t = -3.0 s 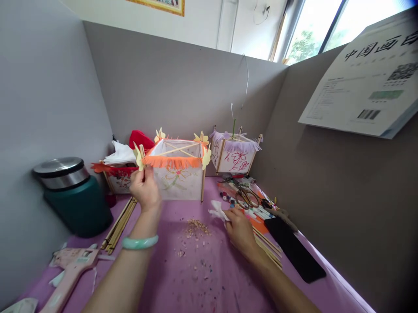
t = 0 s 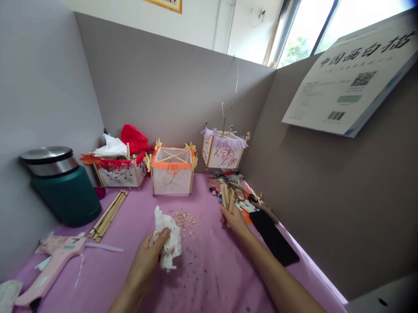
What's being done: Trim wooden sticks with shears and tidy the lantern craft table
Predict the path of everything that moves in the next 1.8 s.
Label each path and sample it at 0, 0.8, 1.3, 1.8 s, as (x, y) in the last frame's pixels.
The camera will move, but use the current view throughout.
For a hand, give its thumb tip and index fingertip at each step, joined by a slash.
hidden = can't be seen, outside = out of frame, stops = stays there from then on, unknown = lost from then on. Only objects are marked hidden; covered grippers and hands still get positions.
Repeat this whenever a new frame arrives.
crumpled white tissue: (168, 239) (169, 239) (158, 224) (237, 231)
bunch of thin wooden sticks: (227, 198) (204, 188) (208, 193) (208, 193)
left hand: (173, 227)/(170, 234) (174, 227)/(172, 237) (171, 226)/(173, 220) outside
right hand: (219, 205)/(219, 207) (205, 192)/(208, 189) (172, 237)/(170, 224) (234, 238)/(232, 232)

